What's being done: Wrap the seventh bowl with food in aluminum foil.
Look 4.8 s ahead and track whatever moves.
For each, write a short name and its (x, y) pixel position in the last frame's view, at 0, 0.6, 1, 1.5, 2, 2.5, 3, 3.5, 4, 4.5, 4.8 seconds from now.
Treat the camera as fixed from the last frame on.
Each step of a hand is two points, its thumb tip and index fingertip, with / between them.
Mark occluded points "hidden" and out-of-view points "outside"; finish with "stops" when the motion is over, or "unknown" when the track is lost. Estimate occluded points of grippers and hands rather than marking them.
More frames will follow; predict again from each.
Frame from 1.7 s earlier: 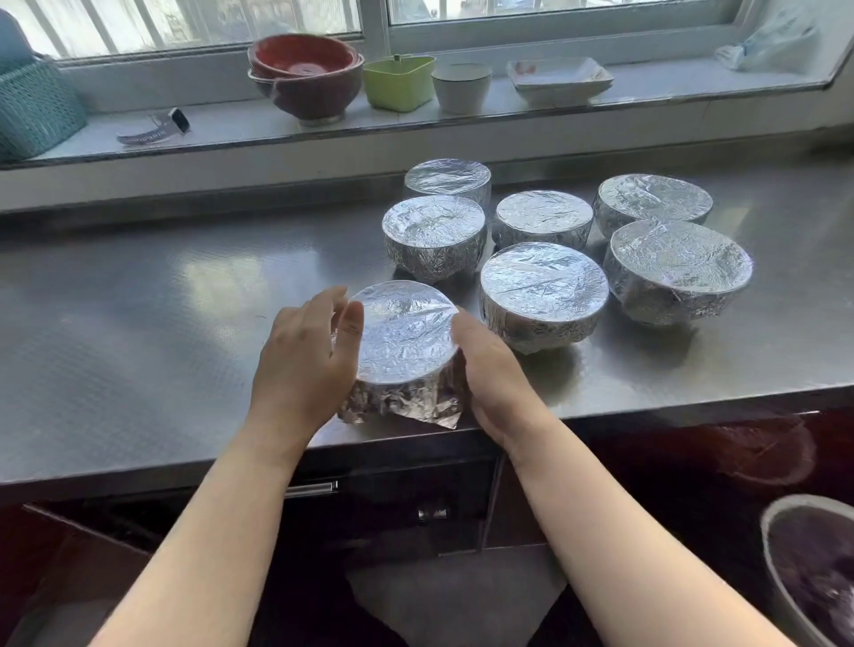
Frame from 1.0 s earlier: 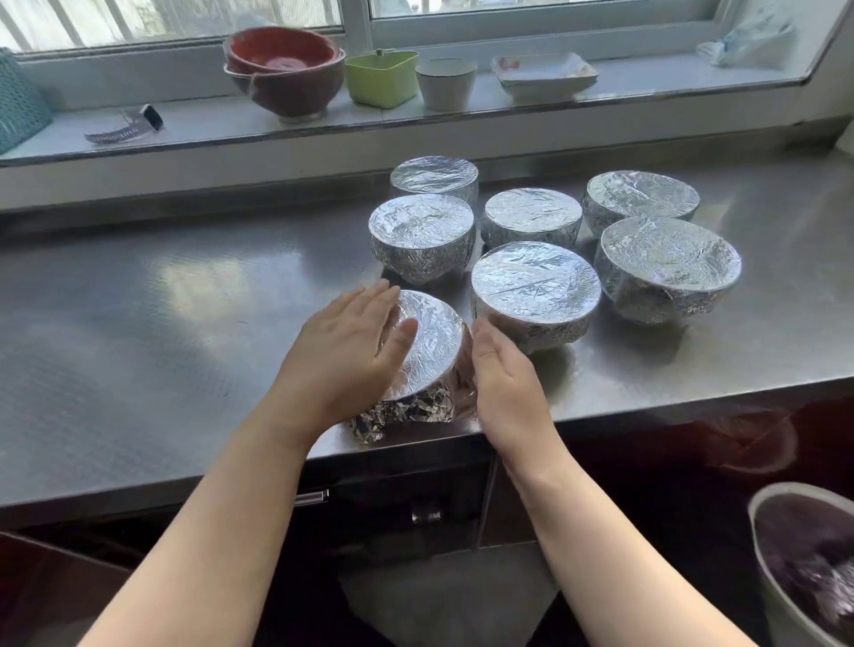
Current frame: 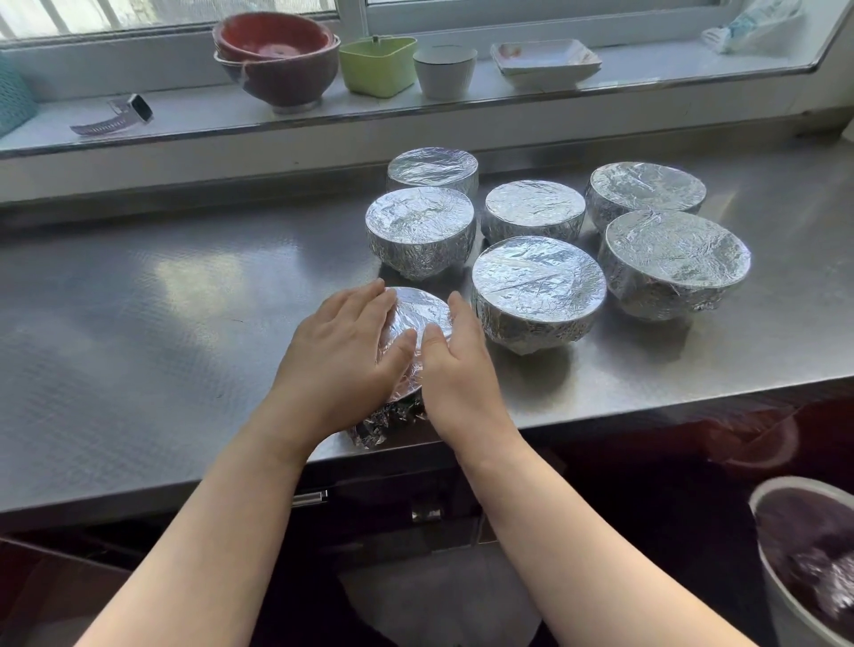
left hand: (410, 332)/(394, 284) (411, 332)/(392, 286) (408, 333)/(393, 286) (404, 334)/(389, 286) (402, 332)/(388, 285) (402, 332)/(386, 286) (400, 327)/(381, 286) (399, 316)/(373, 289) stops
right hand: (429, 325)/(450, 289) (430, 326)/(425, 299) (446, 303)/(406, 333) (439, 348)/(454, 313) (465, 347)/(452, 331) (461, 370)/(460, 360) (458, 407)/(452, 370) (443, 344)/(455, 303) (467, 345)/(470, 357) (471, 357)/(468, 335) (460, 362)/(459, 323)

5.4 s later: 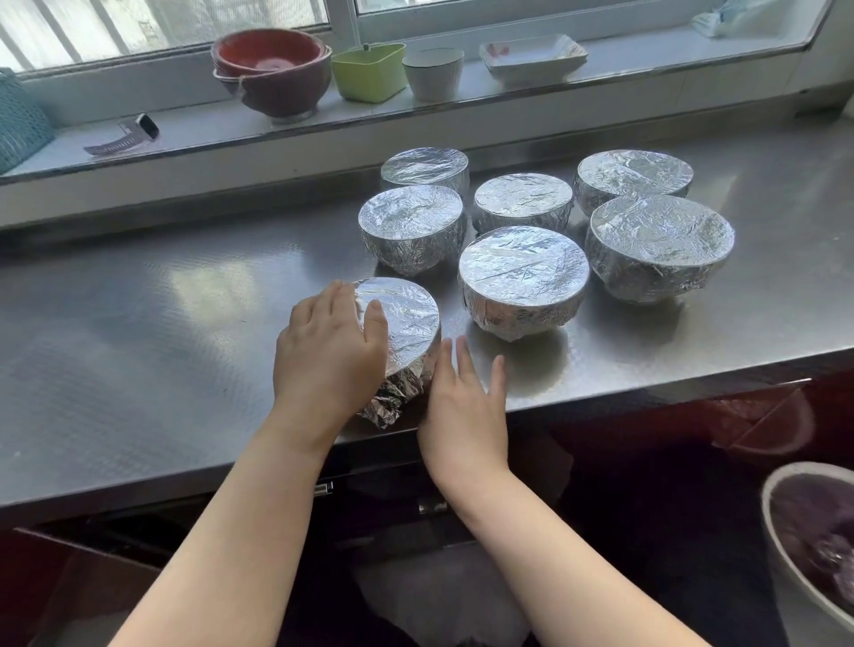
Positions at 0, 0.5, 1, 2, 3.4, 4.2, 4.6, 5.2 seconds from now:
left hand: (370, 306)/(348, 283) (377, 304)/(348, 287) (361, 294)/(358, 256) (367, 300)/(363, 269) (366, 301)/(350, 272) (367, 302)/(352, 273) (371, 300)/(349, 273) (351, 299)/(335, 279)
right hand: (443, 400)/(449, 332) (407, 334)/(429, 288) (407, 338)/(425, 286) (440, 311)/(436, 338) (443, 329)/(437, 300) (435, 340)/(429, 303) (453, 357)/(449, 301) (411, 343)/(443, 297)

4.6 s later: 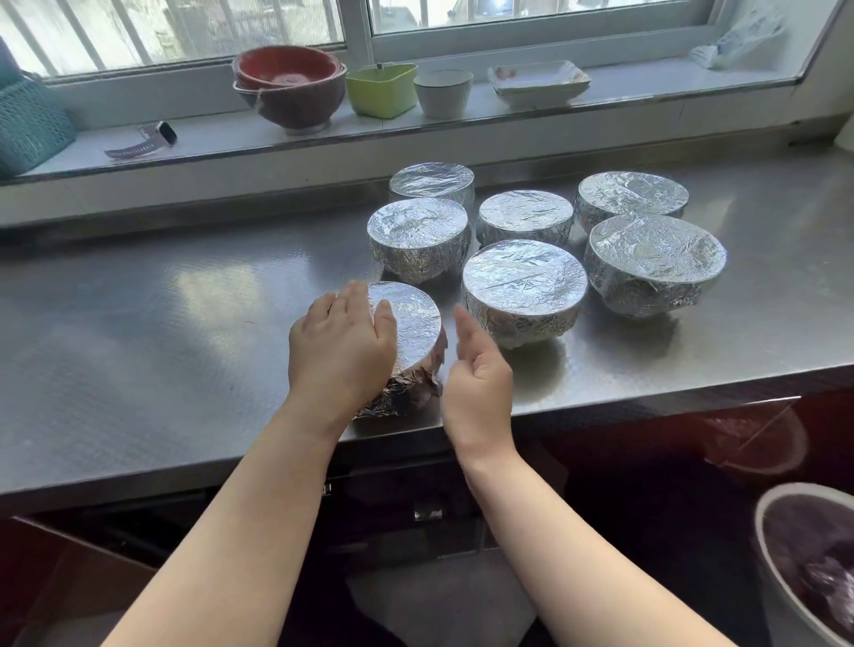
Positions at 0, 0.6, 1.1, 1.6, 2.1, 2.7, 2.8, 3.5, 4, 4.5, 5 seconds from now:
left hand: (379, 304)/(358, 278) (360, 302)/(344, 283) (351, 303)/(323, 285) (395, 314)/(393, 284) (393, 314)/(387, 284) (391, 314)/(386, 282) (392, 314)/(385, 282) (391, 315)/(383, 281) (390, 313)/(383, 281) (389, 312)/(378, 282) (392, 314)/(372, 288)
right hand: (455, 362)/(452, 308) (415, 347)/(447, 304) (433, 325)/(442, 301) (437, 335)/(442, 297) (446, 328)/(440, 310) (449, 327)/(441, 310) (449, 328)/(444, 310) (442, 333)/(433, 327) (448, 345)/(429, 347) (476, 371)/(470, 348) (407, 326)/(423, 290)

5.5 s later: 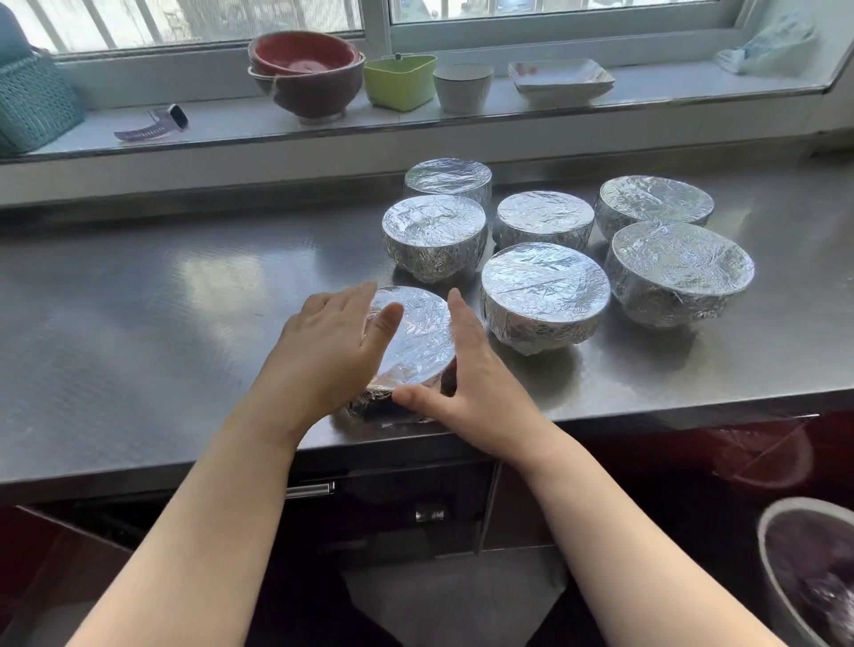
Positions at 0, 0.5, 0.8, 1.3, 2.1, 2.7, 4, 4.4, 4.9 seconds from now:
left hand: (397, 308)/(373, 277) (414, 312)/(410, 282) (408, 312)/(402, 281) (407, 312)/(401, 282) (402, 307)/(394, 279) (359, 314)/(347, 319) (395, 298)/(399, 274) stops
right hand: (392, 391)/(451, 289) (404, 376)/(462, 291) (417, 319)/(451, 273) (451, 299)/(452, 279) (452, 306)/(425, 301) (448, 299)/(415, 319) (461, 316)/(466, 295) (471, 306)/(440, 309) (503, 324)/(485, 314)

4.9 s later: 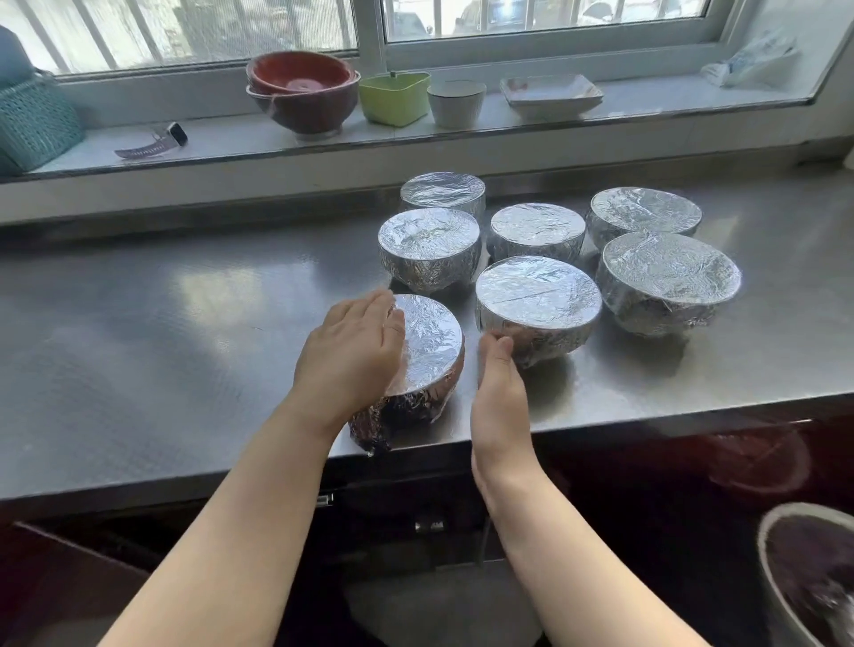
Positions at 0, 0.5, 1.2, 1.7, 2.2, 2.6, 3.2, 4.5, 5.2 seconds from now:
foil-covered bowl: (404, 364) (404, 368) (401, 364) (406, 364) (406, 355) (407, 355) (408, 352) (398, 350) (394, 348)
left hand: (395, 310)/(390, 287) (387, 300)/(355, 290) (407, 322)/(403, 289) (401, 315)/(396, 288) (384, 308)/(371, 291) (388, 306)/(375, 276) (386, 310)/(379, 296) (435, 377)/(361, 288) (432, 397)/(350, 294)
right hand: (497, 335)/(480, 325) (454, 324)/(457, 300) (435, 327)/(453, 299) (442, 333)/(431, 329) (465, 305)/(421, 335) (467, 351)/(478, 316) (445, 344)/(461, 324) (445, 300)/(441, 271) (438, 297)/(420, 300)

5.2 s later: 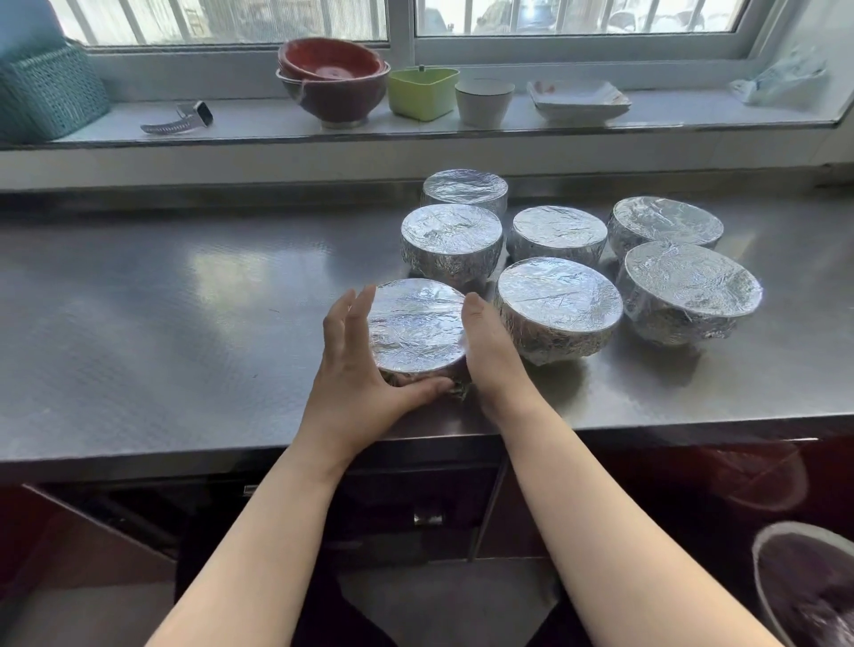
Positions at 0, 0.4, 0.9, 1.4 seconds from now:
foil-covered bowl: (416, 339) (409, 326) stops
left hand: (454, 389)/(377, 282) (422, 372)/(333, 290) (387, 346)/(352, 300) (378, 341)/(347, 303)
right hand: (462, 291)/(443, 294) (472, 306)/(437, 317) (467, 327)/(456, 320) (462, 308)/(451, 310)

